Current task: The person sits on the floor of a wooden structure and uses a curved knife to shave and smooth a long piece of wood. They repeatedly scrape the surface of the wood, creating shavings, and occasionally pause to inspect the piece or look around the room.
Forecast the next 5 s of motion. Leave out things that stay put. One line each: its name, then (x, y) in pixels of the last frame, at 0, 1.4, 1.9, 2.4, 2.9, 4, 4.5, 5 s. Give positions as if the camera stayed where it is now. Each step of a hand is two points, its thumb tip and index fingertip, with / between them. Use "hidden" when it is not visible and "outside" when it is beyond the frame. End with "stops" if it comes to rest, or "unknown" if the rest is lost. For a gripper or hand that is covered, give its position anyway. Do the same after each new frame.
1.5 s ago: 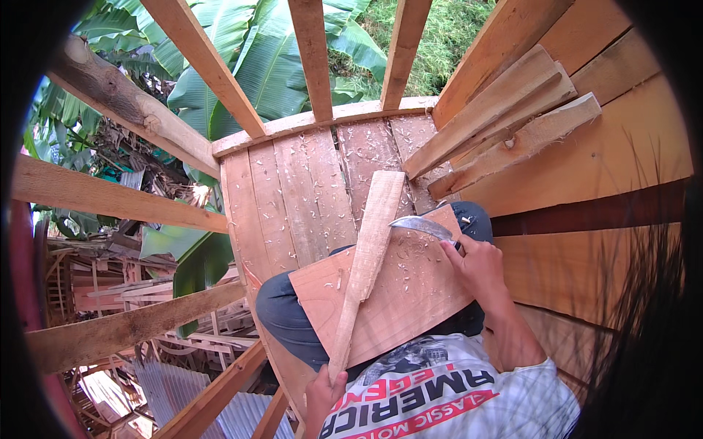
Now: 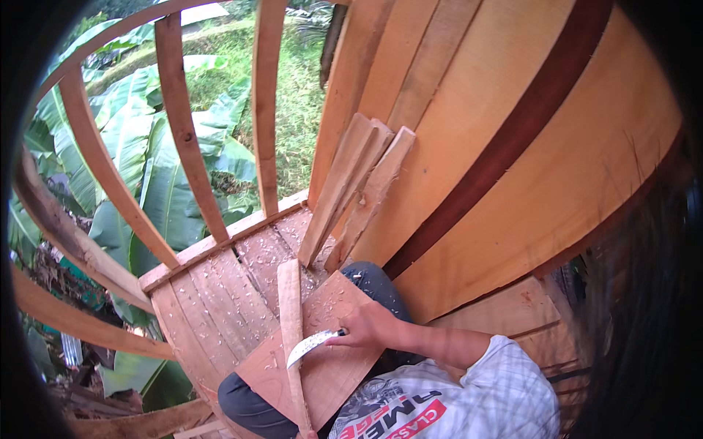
long tapered wooden piece: (292, 338) (300, 349) (301, 349) (301, 345) (301, 345) (300, 354) (293, 352) (293, 356)
curved knife: (316, 340) (318, 328) (319, 347) (331, 332) (345, 282) (332, 289) (313, 340) (311, 357)
left hand: (306, 416)/(299, 415) (328, 435)/(320, 438) (330, 435)/(321, 438) (331, 435)/(322, 438) (332, 434)/(322, 436) outside outside outside
right hand: (330, 345)/(356, 331) (331, 323)/(358, 314) (333, 348)/(356, 334) (344, 330)/(369, 320) (352, 292)/(379, 290) (341, 298)/(366, 293) (325, 336)/(349, 322) (324, 350)/(344, 334)

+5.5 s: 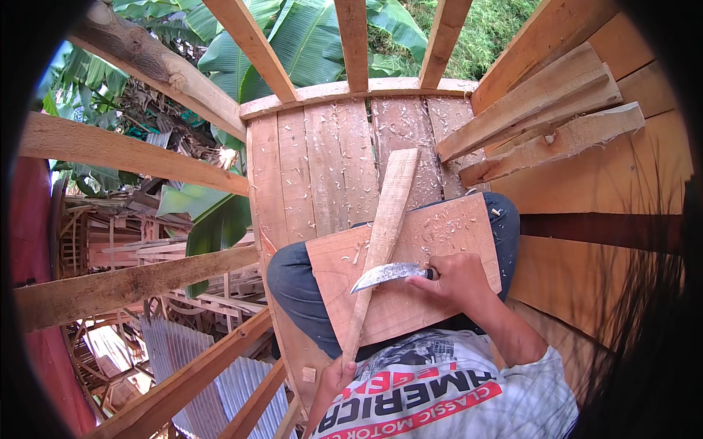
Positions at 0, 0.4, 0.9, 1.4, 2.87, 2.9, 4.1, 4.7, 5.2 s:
long tapered wooden piece: (380, 248) (384, 247) (381, 249) (382, 251) (450, 197) (454, 197) (437, 182) (441, 177) (450, 171)
curved knife: (395, 271) (400, 267) (419, 207) (408, 224) (544, 238) (581, 221) hidden hidden hidden
left hand: (353, 361)/(355, 358) (355, 362)/(355, 358) (356, 362)/(355, 355) (355, 360)/(353, 358) (356, 315)/(348, 305) (356, 315)/(347, 305) (353, 303)/(344, 294) (356, 294)/(347, 287) (360, 286)/(348, 280)
right hand: (415, 272)/(444, 267) (424, 264)/(452, 257) (430, 232)/(458, 233) (424, 229)/(451, 231) (542, 281)/(545, 263) (554, 275)/(554, 261) unknown

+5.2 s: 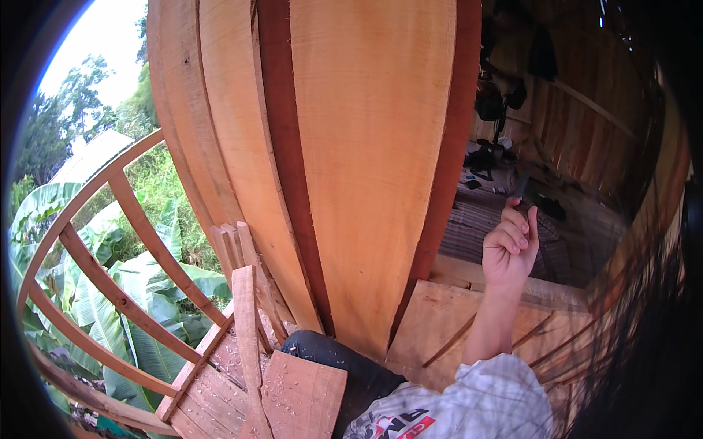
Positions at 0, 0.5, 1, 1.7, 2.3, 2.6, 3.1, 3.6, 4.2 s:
long tapered wooden piece: (250, 360) (259, 363) (249, 392) (259, 374) (249, 373) (242, 371) (254, 369) (252, 366) (231, 391)
curved knife: (521, 194) (301, 350) (277, 357) (260, 323) (257, 332) (263, 389) (257, 290) (260, 377) (244, 391)
left hand: outside outside outside outside (285, 428)/(290, 430) (278, 430)/(280, 428) (296, 438)/(296, 436) (296, 430)/(296, 431) outside
right hand: (537, 208)/(522, 200) (326, 375)/(323, 368) (294, 366)/(301, 358) (252, 361)/(251, 361) (258, 350)/(272, 361) (268, 392)/(286, 375) (255, 314)/(285, 316) (265, 376)/(286, 352) (252, 386)/(270, 366)

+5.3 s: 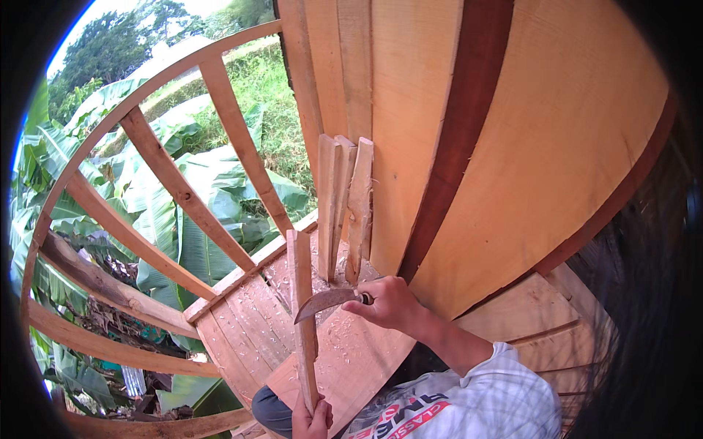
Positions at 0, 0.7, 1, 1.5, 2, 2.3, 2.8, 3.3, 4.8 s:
long tapered wooden piece: (305, 327) (303, 320) (296, 320) (297, 321) (297, 320) (302, 322) (307, 314) (316, 318) (314, 332)
curved knife: (332, 297) (358, 332) (359, 339) (363, 338) (365, 341) (365, 343) (364, 348) (362, 343) (333, 341)
left hand: (322, 403)/(321, 398) (336, 394)/(323, 386) (334, 393)/(323, 387) (335, 391)/(324, 388) (333, 394)/(328, 395) (337, 394)/(329, 393) (343, 394)/(329, 389) (350, 393)/(345, 394) (352, 407)/(352, 409)
right hand: (344, 306)/(371, 299) (376, 338)/(378, 329) (378, 346)/(377, 334) (379, 345)/(388, 336) (383, 350)/(385, 339) (384, 352)/(383, 340) (383, 354)/(383, 343) (379, 350)/(389, 340) (336, 345)/(366, 317)

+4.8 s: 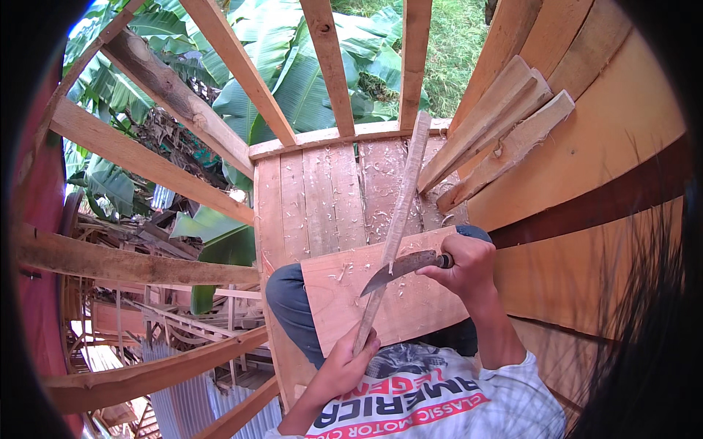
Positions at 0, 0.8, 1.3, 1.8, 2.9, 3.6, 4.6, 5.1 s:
long tapered wooden piece: (393, 239) (361, 249) (367, 230) (365, 230) (396, 236) (410, 245) (403, 249) (402, 251)
curved knife: (409, 263) (450, 166) (382, 246) (382, 272) (404, 261) (427, 244) (407, 291) (412, 275)
left hand: (377, 341)/(374, 343) (359, 340)/(359, 346) (359, 334)/(358, 336) (350, 331)/(348, 334) (370, 335)/(367, 340) (384, 332)/(381, 339) (380, 336)/(379, 342) (380, 336)/(376, 343)
right hand: (411, 270)/(457, 261) (430, 196)/(457, 209) (385, 254)/(420, 246) (410, 297)/(417, 295) (419, 293)/(426, 286) (432, 282)/(446, 277) (428, 300)/(431, 286) (426, 306)/(424, 288)

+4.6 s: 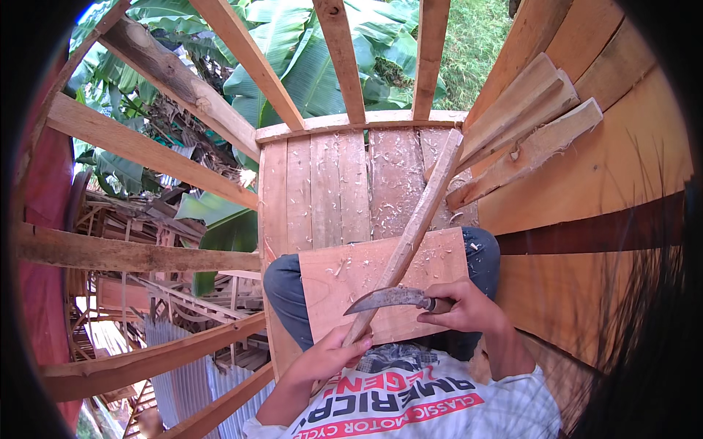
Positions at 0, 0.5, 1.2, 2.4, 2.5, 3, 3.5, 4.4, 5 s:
long tapered wooden piece: (403, 252) (403, 254) (411, 262) (405, 261) (405, 261) (403, 263) (401, 262) (404, 265) (404, 271)
curved knife: (404, 296) (411, 280) (400, 311) (424, 260) (408, 289) (422, 259) (420, 253) (413, 278) (407, 292)
right hand: (425, 308)/(429, 293) (422, 313)/(422, 295) (419, 328)/(418, 306) (432, 302)/(438, 279) (426, 317)/(429, 292) (429, 297)/(434, 277) (425, 295)/(429, 276) (426, 298)/(432, 283) (420, 311)/(424, 299)

